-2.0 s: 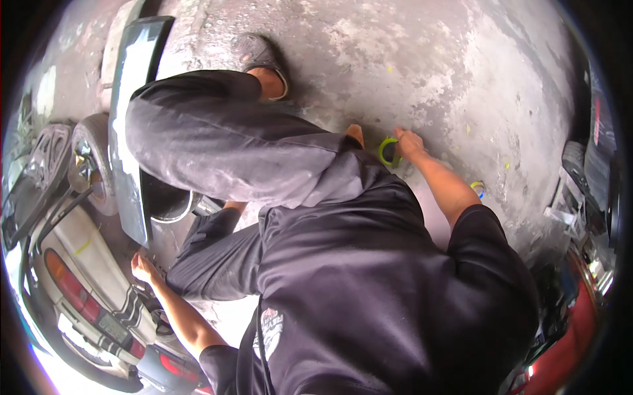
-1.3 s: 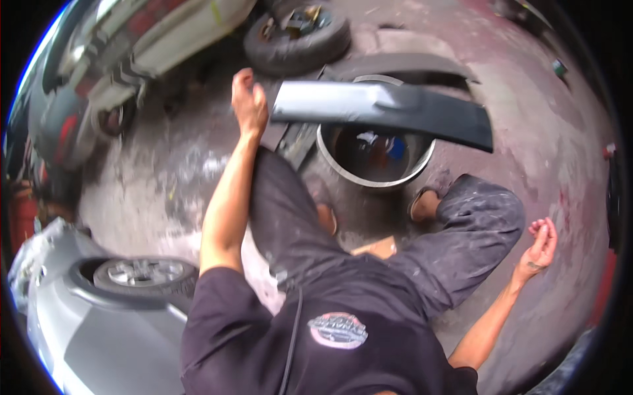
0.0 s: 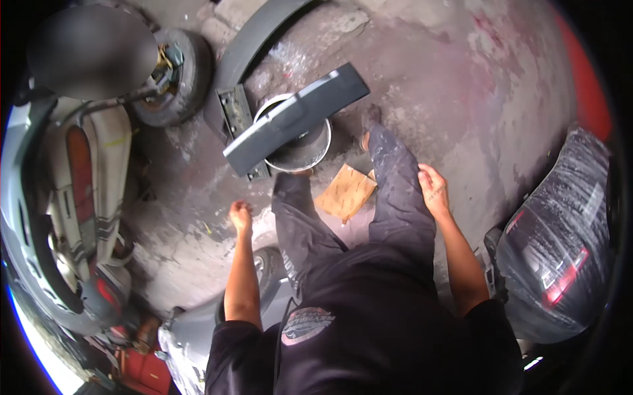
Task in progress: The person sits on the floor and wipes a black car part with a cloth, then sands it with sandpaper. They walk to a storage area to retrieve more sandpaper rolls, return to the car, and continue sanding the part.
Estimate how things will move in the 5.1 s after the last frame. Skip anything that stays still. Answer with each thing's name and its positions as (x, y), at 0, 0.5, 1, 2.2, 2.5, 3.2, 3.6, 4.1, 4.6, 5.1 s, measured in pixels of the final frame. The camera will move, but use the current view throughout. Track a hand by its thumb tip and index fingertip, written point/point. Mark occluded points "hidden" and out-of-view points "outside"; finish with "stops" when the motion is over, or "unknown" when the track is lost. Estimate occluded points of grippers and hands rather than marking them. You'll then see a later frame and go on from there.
left hand: (244, 205)/(244, 201) (307, 154)/(306, 155) (353, 83)/(353, 84) outside unknown
right hand: (420, 173)/(420, 165) (477, 174)/(469, 176) (513, 120)/(508, 125) unknown

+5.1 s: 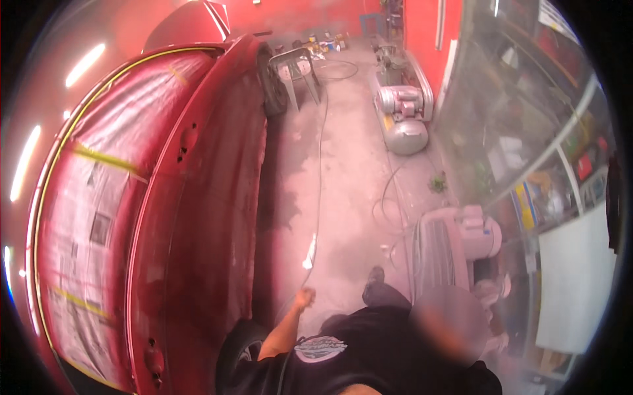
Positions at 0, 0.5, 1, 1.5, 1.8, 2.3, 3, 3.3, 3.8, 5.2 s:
left hand: (306, 294)/(307, 295) (295, 227)/(295, 232) (288, 103)/(288, 107) (295, 89)/(297, 93) (304, 53)/(305, 56) (305, 58)/(304, 61) (320, 41)/(318, 42) (332, 32)/(332, 32) (361, 26)/(362, 27) (442, 17)/(442, 18)
right hand: (414, 310)/(415, 308) (379, 163)/(381, 166) (368, 134)/(370, 139) (346, 61)/(347, 63) (349, 63)/(350, 65) (354, 50)/(354, 52) (356, 38)/(359, 41) (369, 46)/(368, 48) (384, 45)/(384, 46) (451, 37)/(450, 38)

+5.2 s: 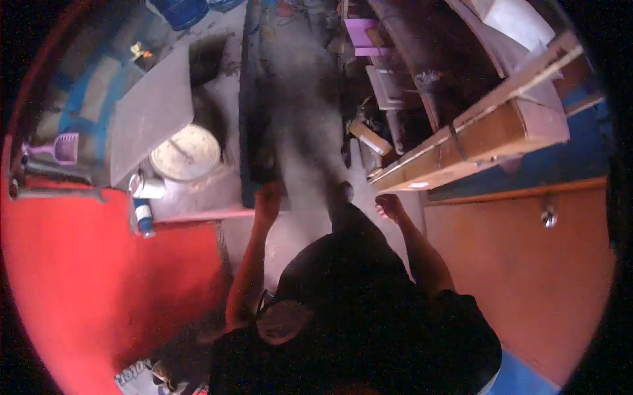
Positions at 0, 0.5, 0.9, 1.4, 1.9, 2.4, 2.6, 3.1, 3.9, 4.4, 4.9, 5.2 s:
yellow-backed sandpaper sheets: hidden (375, 37) (375, 37) (375, 37) (379, 51) (375, 36) (360, 28) (349, 25) (337, 23) (341, 20) stops
left hand: (280, 193)/(283, 190) (338, 126)/(340, 122) (357, 83)/(356, 84) (355, 45)/(355, 44) (374, 47)/(373, 49) (363, 41)/(364, 41) (343, 34)/(344, 32) (340, 22)/(344, 22) (331, 23)/(341, 27) (358, 27)/(364, 33) (341, 19)/(361, 31) (342, 19)/(351, 33)
right hand: (375, 200)/(375, 204) (360, 132)/(356, 133) (367, 104)/(362, 105) (359, 79)/(358, 83) (363, 66)/(362, 71) (351, 46)/(353, 53) (356, 40)/(357, 44) (347, 41)/(355, 52) (328, 42)/(336, 54) (334, 29)/(345, 39) (338, 29)/(345, 38) (340, 32)/(349, 42)

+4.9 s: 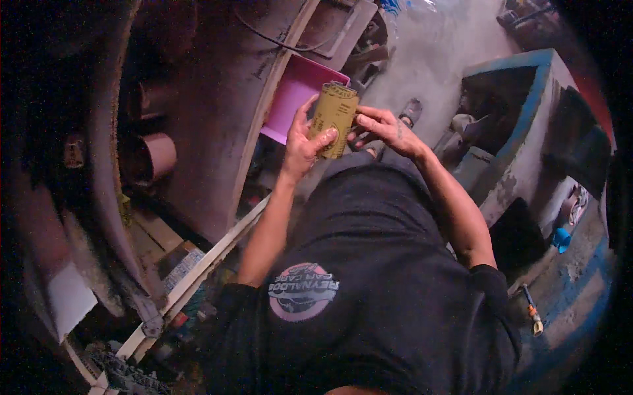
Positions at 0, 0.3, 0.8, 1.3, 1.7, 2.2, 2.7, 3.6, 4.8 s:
yellow-backed sandpaper sheets: (333, 120) (340, 125) (351, 122) (363, 123) (337, 120) (354, 110) (343, 105) (338, 112) (406, 98)
yellow sandpaper roll: hidden hidden (309, 110) (303, 119) (314, 125) (317, 121) (311, 113) (318, 113) (292, 116)
left hand: (336, 133)/(318, 95) (334, 133)/(333, 107) (326, 132)/(317, 107) (315, 122)/(310, 109) (331, 128)/(315, 116) (335, 123)/(322, 112) (331, 118)/(303, 102) (335, 125)/(311, 94) (281, 111)/(272, 101)
right hand: (356, 118)/(345, 110) (354, 115)/(341, 105) (365, 116)/(371, 97) (378, 111)/(379, 80) (356, 129)/(357, 107) (362, 124)/(364, 120) (357, 116)/(354, 114) (353, 117)/(349, 119) (413, 110)/(411, 109)

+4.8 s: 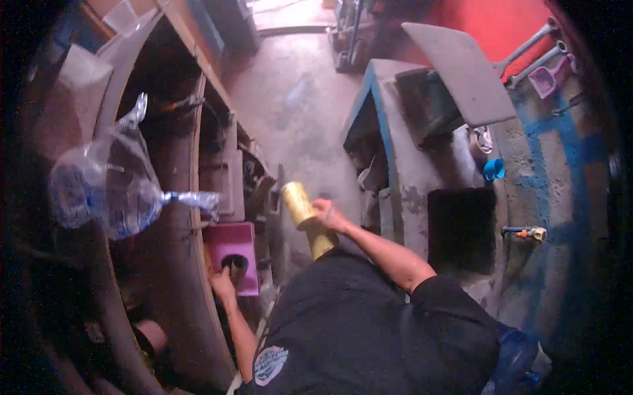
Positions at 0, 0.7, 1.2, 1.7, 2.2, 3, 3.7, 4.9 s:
yellow-backed sandpaper sheets: (300, 205) (309, 193) (331, 183) (325, 112) (352, 97) (307, 20) outside outside
yellow sandpaper roll: (233, 267) (218, 257) hidden hidden hidden hidden hidden hidden
pink plastic tray: (232, 257) (224, 252) (217, 250) (214, 254) hidden hidden hidden hidden
left hand: (223, 267)/(213, 262) (243, 272)/(235, 259) (231, 274)/(222, 265) (303, 180)/(297, 177) (353, 81)/(350, 82) (302, 13)/(298, 13) outside outside
right hand: (312, 210)/(311, 208) (320, 199)/(319, 197) (340, 188)/(339, 188) (338, 115)/(339, 113) (358, 108)/(361, 107) (314, 18)/(317, 16) outside outside

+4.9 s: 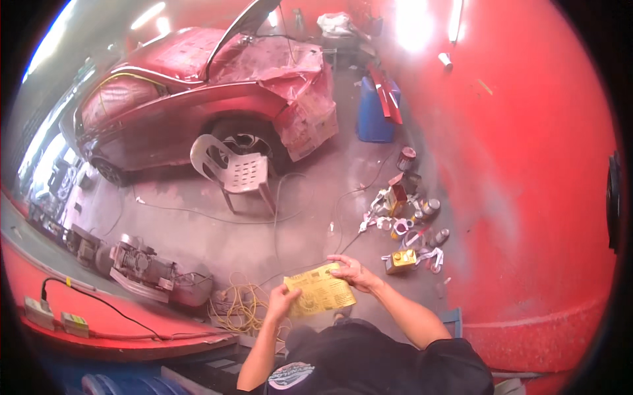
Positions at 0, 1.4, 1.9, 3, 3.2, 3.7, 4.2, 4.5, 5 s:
yellow-backed sandpaper sheets: (319, 290) (276, 199) (294, 184) (331, 153) (325, 132) (321, 112) (330, 93) (338, 87) (337, 85)
left hand: (298, 291)/(300, 287) (277, 196)/(280, 198) (292, 184)/(294, 189) (331, 156)/(327, 159) (323, 134)/(320, 137) (320, 115)/(318, 117) (329, 96)/(328, 98) (336, 88)/(334, 91) (337, 87)/(335, 89)
right hand: (332, 274)/(327, 259) (285, 199)/(281, 189) (304, 196)/(295, 185) (341, 147)/(342, 149) (336, 129)/(337, 132) (329, 107)/(328, 110) (333, 89)/(333, 92) (339, 82)/(339, 86) (340, 81)/(340, 84)

